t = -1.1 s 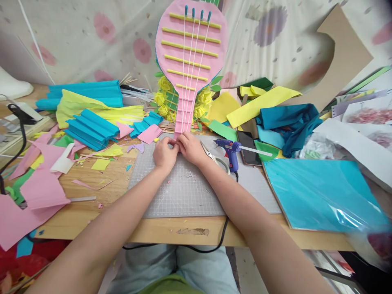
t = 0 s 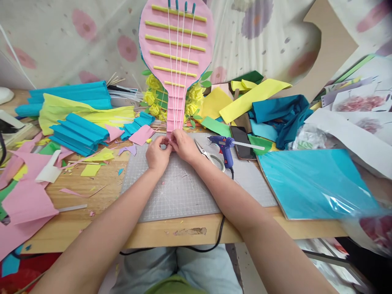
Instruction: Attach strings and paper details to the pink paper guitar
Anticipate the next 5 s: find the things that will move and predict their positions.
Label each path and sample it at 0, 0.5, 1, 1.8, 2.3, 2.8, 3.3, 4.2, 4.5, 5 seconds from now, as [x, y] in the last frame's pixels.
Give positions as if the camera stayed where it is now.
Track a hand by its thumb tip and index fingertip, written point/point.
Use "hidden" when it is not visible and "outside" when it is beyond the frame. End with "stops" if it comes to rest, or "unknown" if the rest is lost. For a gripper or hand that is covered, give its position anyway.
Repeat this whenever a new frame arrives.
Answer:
right hand: [170, 140]/[170, 141] [172, 143]/[169, 145] [170, 142]/[169, 145] [171, 141]/[170, 144] [172, 145]/[171, 145] [170, 145]/[170, 147] [172, 146]/[170, 147] [172, 147]/[171, 149] [172, 149]/[170, 151] [171, 156]/[169, 157]

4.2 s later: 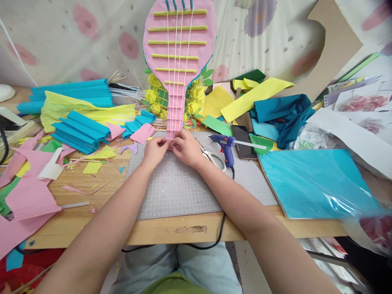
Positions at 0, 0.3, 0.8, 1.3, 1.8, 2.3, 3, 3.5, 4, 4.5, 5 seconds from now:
right hand: [174, 146]/[172, 147] [173, 148]/[171, 149] [172, 154]/[170, 156] [168, 151]/[170, 145] [171, 148]/[172, 149] [170, 150]/[170, 151] [170, 147]/[171, 149] [170, 146]/[169, 149] [170, 148]/[170, 151] [171, 147]/[170, 152] [174, 147]/[176, 146]

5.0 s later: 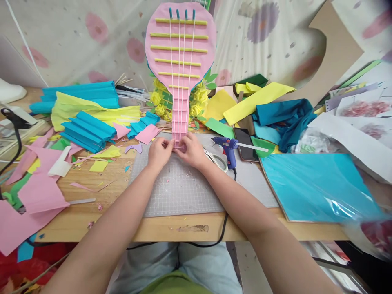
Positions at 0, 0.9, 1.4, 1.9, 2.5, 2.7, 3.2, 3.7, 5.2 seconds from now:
pink paper guitar: [181, 61] [124, 76] [120, 129] stops
left hand: [172, 140]/[170, 146] [153, 143]/[161, 144] [174, 151]/[181, 146] [185, 155]/[186, 154] [187, 156]/[186, 156] [188, 156]/[187, 157] [185, 152]/[189, 149] [187, 158]/[193, 159] [187, 155]/[187, 146]
right hand: [177, 148]/[179, 147] [182, 138]/[176, 137] [182, 140]/[177, 143] [195, 157]/[191, 155] [194, 158]/[194, 160] [195, 159]/[193, 162] [211, 156]/[208, 153] [200, 161]/[199, 159] [190, 160]/[194, 154]

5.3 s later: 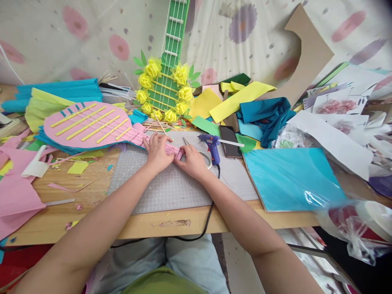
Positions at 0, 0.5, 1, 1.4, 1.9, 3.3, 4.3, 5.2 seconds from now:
blue hot glue gun: [212, 145] [212, 145] [212, 145] [212, 145] [212, 145] [212, 136] [188, 135] [186, 128]
left hand: [172, 153]/[172, 143] [172, 154]/[169, 139] [169, 153]/[175, 154] [171, 156]/[175, 157] [172, 157]/[175, 157] [170, 158]/[174, 156] [161, 153]/[167, 150] [169, 155]/[170, 153]
right hand: [175, 158]/[179, 152] [174, 158]/[179, 151] [174, 159]/[179, 150] [174, 159]/[179, 151] [176, 159]/[179, 151] [202, 142]/[204, 145] [183, 146]/[197, 147] [183, 137]/[198, 138]

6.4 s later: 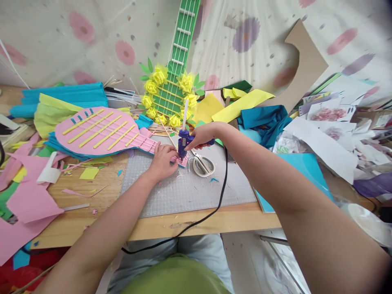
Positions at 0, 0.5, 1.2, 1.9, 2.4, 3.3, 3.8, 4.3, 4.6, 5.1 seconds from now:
pink paper guitar: [109, 133] [109, 133] [109, 134] [113, 134] [114, 135] [92, 132] [88, 139] stops
blue hot glue gun: [186, 141] [185, 140] [215, 140] [226, 151] [225, 148] [219, 150] stops
left hand: [176, 161]/[178, 159] [175, 161]/[175, 154] [181, 164]/[180, 154] [183, 155]/[182, 154] [168, 149]/[170, 146] [157, 159]/[160, 148] [153, 160]/[156, 148] [156, 165]/[161, 148] [164, 166]/[168, 150] [164, 165]/[167, 150]
right hand: [183, 154]/[197, 149] [183, 149]/[198, 144] [210, 147]/[213, 153] [219, 153]/[214, 158] [216, 150]/[217, 153] [186, 146]/[183, 145] [173, 130]/[171, 131] [187, 144]/[186, 143] [181, 154]/[178, 154] [176, 157]/[175, 159]

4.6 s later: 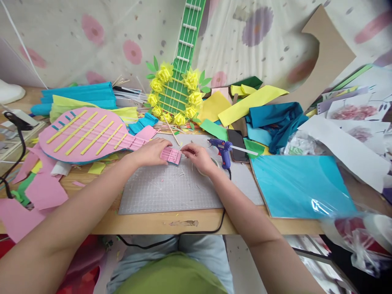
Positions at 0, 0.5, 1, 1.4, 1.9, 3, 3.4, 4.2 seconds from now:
left hand: [167, 163]/[172, 148] [167, 163]/[171, 148] [171, 161]/[170, 149] [174, 160]/[164, 148] [177, 161]/[171, 143] [176, 161]/[175, 156] [173, 162]/[172, 158] [167, 160]/[171, 158]
right hand: [184, 152]/[181, 152] [180, 155]/[178, 157] [177, 153]/[172, 155] [175, 153]/[170, 155] [176, 157]/[172, 160] [190, 159]/[189, 160] [188, 159]/[188, 160] [177, 162]/[177, 164]

